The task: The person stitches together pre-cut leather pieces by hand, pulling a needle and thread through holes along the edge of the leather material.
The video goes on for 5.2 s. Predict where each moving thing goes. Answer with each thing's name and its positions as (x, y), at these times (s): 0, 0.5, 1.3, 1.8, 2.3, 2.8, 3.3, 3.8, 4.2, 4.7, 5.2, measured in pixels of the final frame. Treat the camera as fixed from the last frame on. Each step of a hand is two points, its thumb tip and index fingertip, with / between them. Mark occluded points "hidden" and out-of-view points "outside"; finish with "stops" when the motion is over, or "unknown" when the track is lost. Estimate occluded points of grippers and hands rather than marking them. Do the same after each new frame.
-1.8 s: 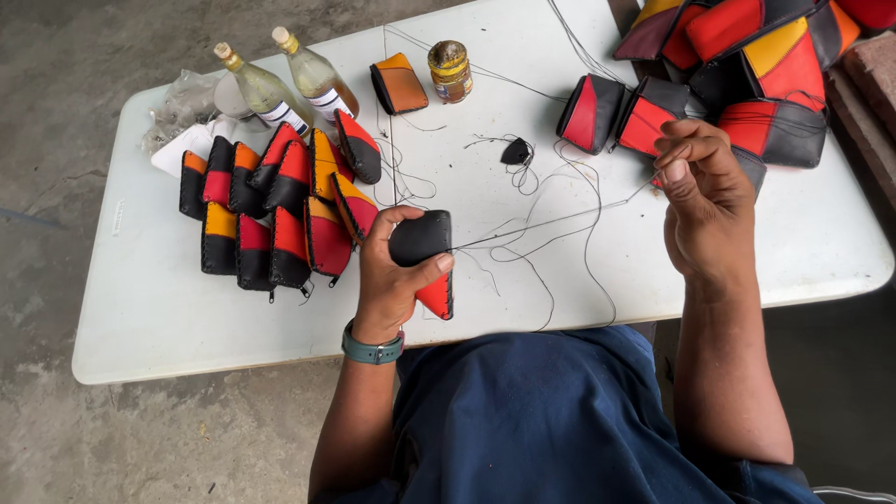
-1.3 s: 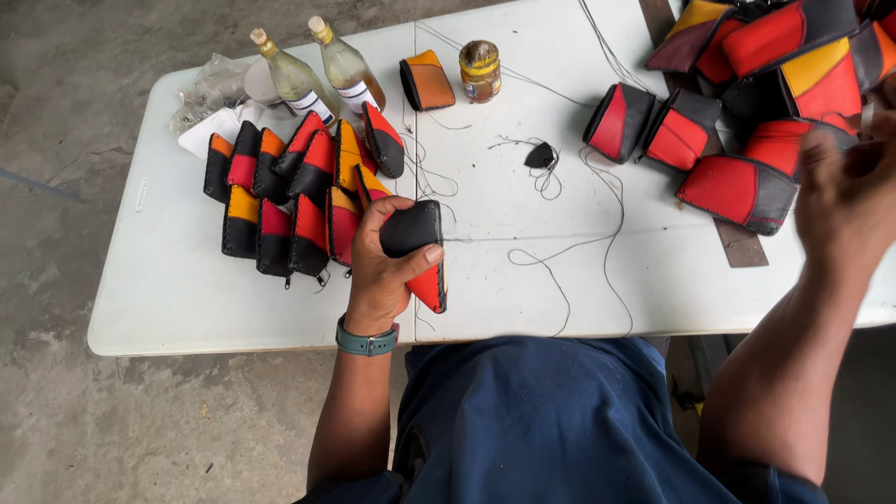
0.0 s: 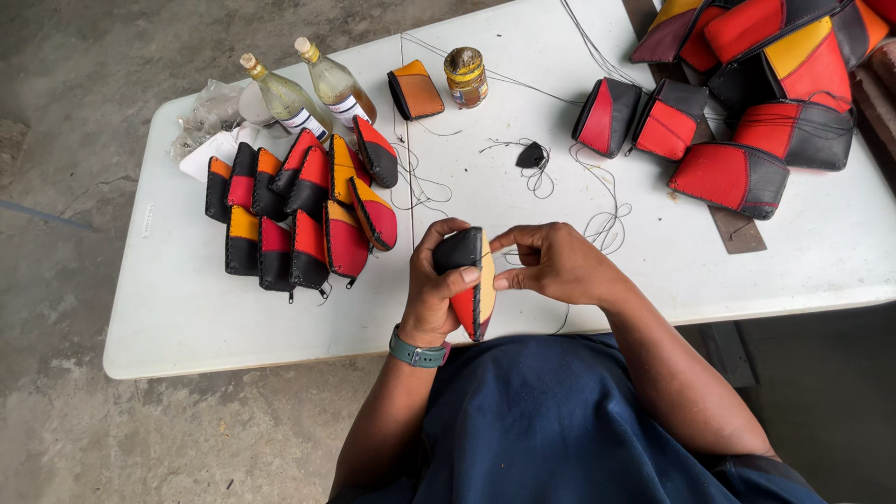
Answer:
black, red and tan leather pouch: (468, 280) (478, 278) (479, 274) (506, 294) (538, 343) (531, 341) (524, 329) (490, 286) (487, 285) (498, 294) (494, 288)
sewing needle with black thread: (507, 255) (512, 252) (512, 254) (563, 278) (555, 271) (549, 261) (555, 236) (595, 227) (521, 263) (524, 275) (525, 265)
left hand: (473, 270)/(466, 226) (483, 266)/(476, 230) (491, 266)/(480, 230) (520, 290)/(513, 248) (547, 344)/(560, 293) (544, 329)/(546, 282) (528, 309)/(537, 275) (497, 272)/(488, 231) (496, 276)/(485, 229) (509, 283)/(501, 239) (509, 279)/(498, 242)
right hand: (498, 281)/(498, 254) (509, 261)/(510, 253) (511, 262)/(512, 261) (571, 286)/(559, 292) (563, 272)/(556, 282) (558, 259)/(546, 271) (557, 253)/(541, 254) (601, 246)/(585, 229) (538, 274)/(523, 257) (529, 276)/(525, 269) (538, 287)/(534, 248)

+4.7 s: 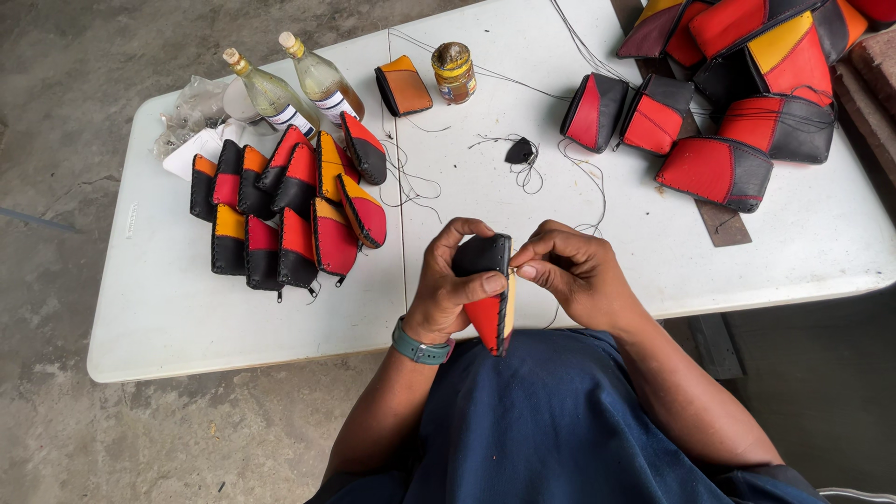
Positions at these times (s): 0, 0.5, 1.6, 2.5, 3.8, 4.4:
black, red and tan leather pouch: (487, 288) (483, 282) (432, 274) (456, 276) (452, 273) (482, 287)
sewing needle with black thread: (512, 269) (513, 258) (719, 138) (526, 202) (490, 263) (548, 221)
left hand: (498, 277)/(489, 232) (497, 272)/(486, 236) (448, 259)/(434, 227) (477, 268)/(461, 233) (463, 258)/(454, 223) (493, 286)/(493, 239)
right hand: (517, 269)/(513, 262) (527, 280)/(522, 241) (693, 150)/(687, 137) (526, 214)/(534, 209) (489, 270)/(489, 274) (525, 250)/(511, 256)

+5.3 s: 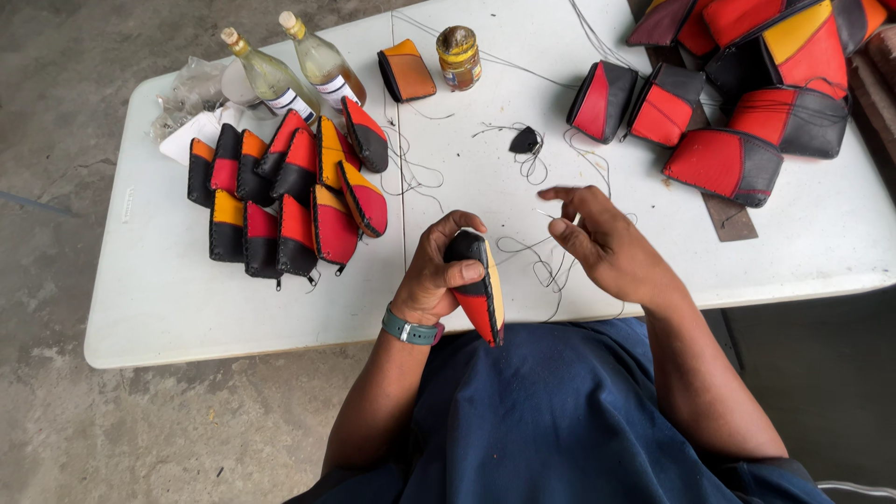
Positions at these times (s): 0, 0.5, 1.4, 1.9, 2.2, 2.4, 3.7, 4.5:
black, red and tan leather pouch: (476, 283) (475, 292) (488, 294) (500, 297) (503, 308) (505, 309) (462, 280) (454, 289)
sewing needle with black thread: (549, 216) (503, 257) (505, 263) (491, 254) (505, 251) (491, 236) (562, 220) (601, 128)
left hand: (479, 271)/(481, 232) (479, 275)/(481, 236) (495, 275)/(492, 239) (506, 268)/(500, 234) (530, 287)/(524, 248) (520, 266)/(515, 237) (479, 263)/(467, 230) (463, 267)/(459, 231)
right hand: (547, 234)/(535, 211) (530, 269)/(506, 253) (522, 264)/(516, 260) (523, 266)/(506, 251) (498, 281)/(492, 280) (500, 284)/(489, 267) (576, 232)/(581, 210) (592, 157)/(601, 122)

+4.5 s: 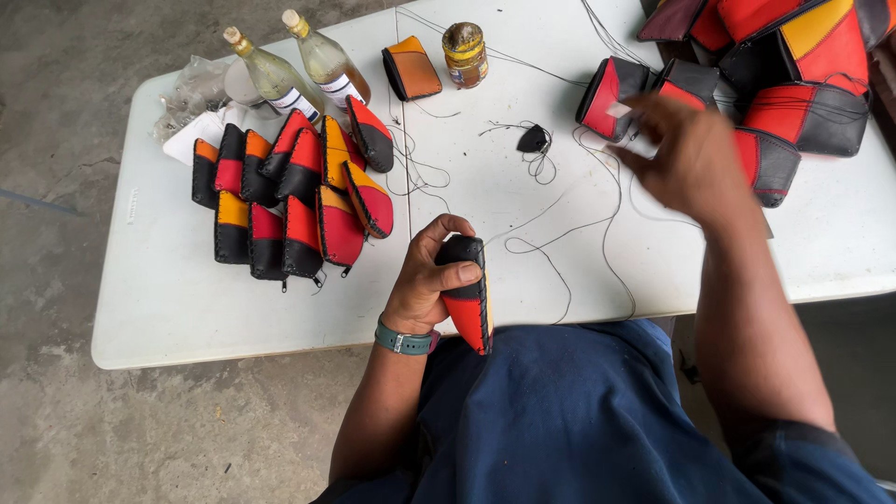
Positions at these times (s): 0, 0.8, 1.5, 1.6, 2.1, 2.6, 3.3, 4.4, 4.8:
black, red and tan leather pouch: (466, 290) (486, 289) (493, 306) (491, 307) (490, 301) (490, 301) (507, 317) (504, 305) (447, 282)
sewing needle with black thread: (619, 123) (516, 253) (555, 217) (555, 219) (523, 264) (509, 267) (524, 280) (492, 337) (865, 8)
left hand: (476, 268)/(471, 231) (494, 269)/(489, 241) (492, 284)/(491, 264) (494, 285)/(489, 260) (493, 287)/(489, 256) (496, 285)/(493, 256) (520, 298)/(519, 265) (522, 278)/(517, 259) (468, 260)/(457, 235)
right hand: (609, 154)/(619, 118) (509, 267)/(510, 257) (519, 238)/(513, 247) (522, 242)/(516, 251) (545, 270)/(527, 253) (540, 279)/(519, 266) (534, 284)/(531, 280) (510, 322)/(503, 324) (782, 84)/(770, 70)

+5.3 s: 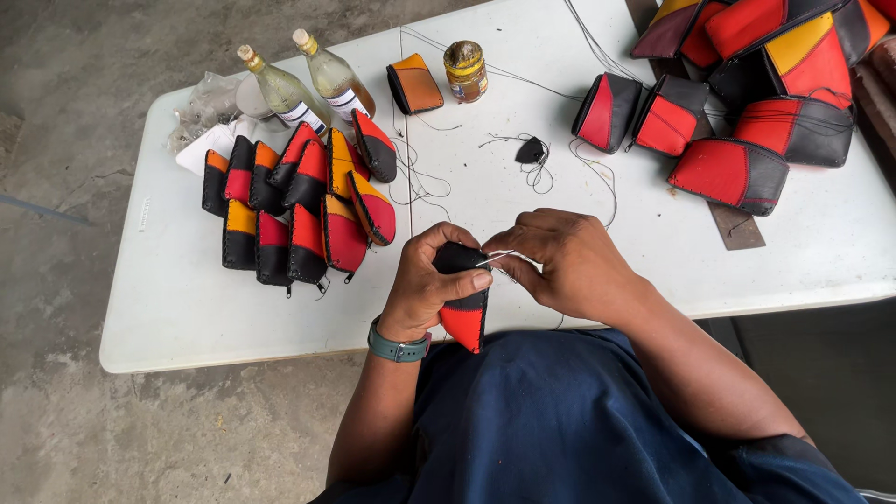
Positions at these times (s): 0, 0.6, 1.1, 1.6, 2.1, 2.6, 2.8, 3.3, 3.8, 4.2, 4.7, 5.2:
black, red and tan leather pouch: (463, 294) (463, 297) (473, 298) (472, 296) (467, 288) (459, 262) (460, 264) (468, 302) (467, 303) (478, 304) (500, 309) (504, 303)
sewing needle with black thread: (494, 258) (493, 263) (558, 188) (483, 246) (475, 237) (480, 301) (486, 321) (536, 193) (507, 298) (508, 302) (526, 311) (488, 304)
left hand: (483, 276)/(474, 250) (484, 284)/(477, 254) (473, 272)/(472, 252) (474, 271)/(470, 258) (465, 271)/(460, 254) (458, 245)/(448, 229) (465, 249)/(455, 231) (498, 324)/(484, 297) (505, 334)/(483, 302) (511, 330)/(493, 296) (527, 335)/(509, 304) (520, 313)/(503, 282)
right hand: (499, 264)/(492, 247) (499, 279)/(499, 267) (560, 204)/(557, 182) (488, 259)/(475, 243) (487, 265)/(471, 241) (516, 321)/(484, 311) (505, 327)/(487, 328) (531, 215)/(533, 200) (544, 298)/(513, 297) (562, 302)/(513, 298) (527, 312)/(525, 309) (523, 285)/(515, 269)

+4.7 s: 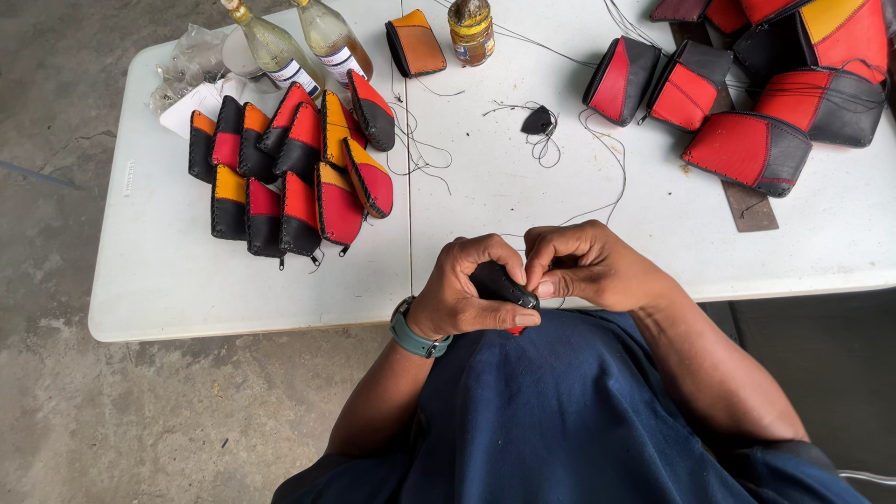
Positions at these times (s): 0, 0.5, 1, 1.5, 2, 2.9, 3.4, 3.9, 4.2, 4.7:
black, red and tan leather pouch: (504, 291) (507, 285) (489, 286) (463, 243) (464, 241) (463, 241) (440, 251) (441, 240) (428, 233) (443, 236)
sewing needle with black thread: (531, 294) (491, 286) (514, 263) (586, 221) (584, 189) (557, 213) (648, 177) (533, 206) (603, 170) (571, 171)
left hand: (531, 319)/(513, 286) (524, 296)/(507, 263) (521, 282)/(503, 254) (495, 231)/(471, 217) (497, 233)/(472, 221) (502, 247)/(471, 223) (477, 251)/(450, 234) (487, 251)/(469, 237) (474, 238)/(451, 226) (486, 237)/(459, 222)
right hand: (532, 295)/(529, 292) (529, 267)/(520, 250) (519, 291)/(505, 282) (591, 223)/(587, 222) (581, 207)/(586, 190) (570, 221)/(560, 190) (637, 157)/(642, 162) (548, 201)/(548, 208) (607, 152)/(610, 177) (599, 161)/(585, 175)

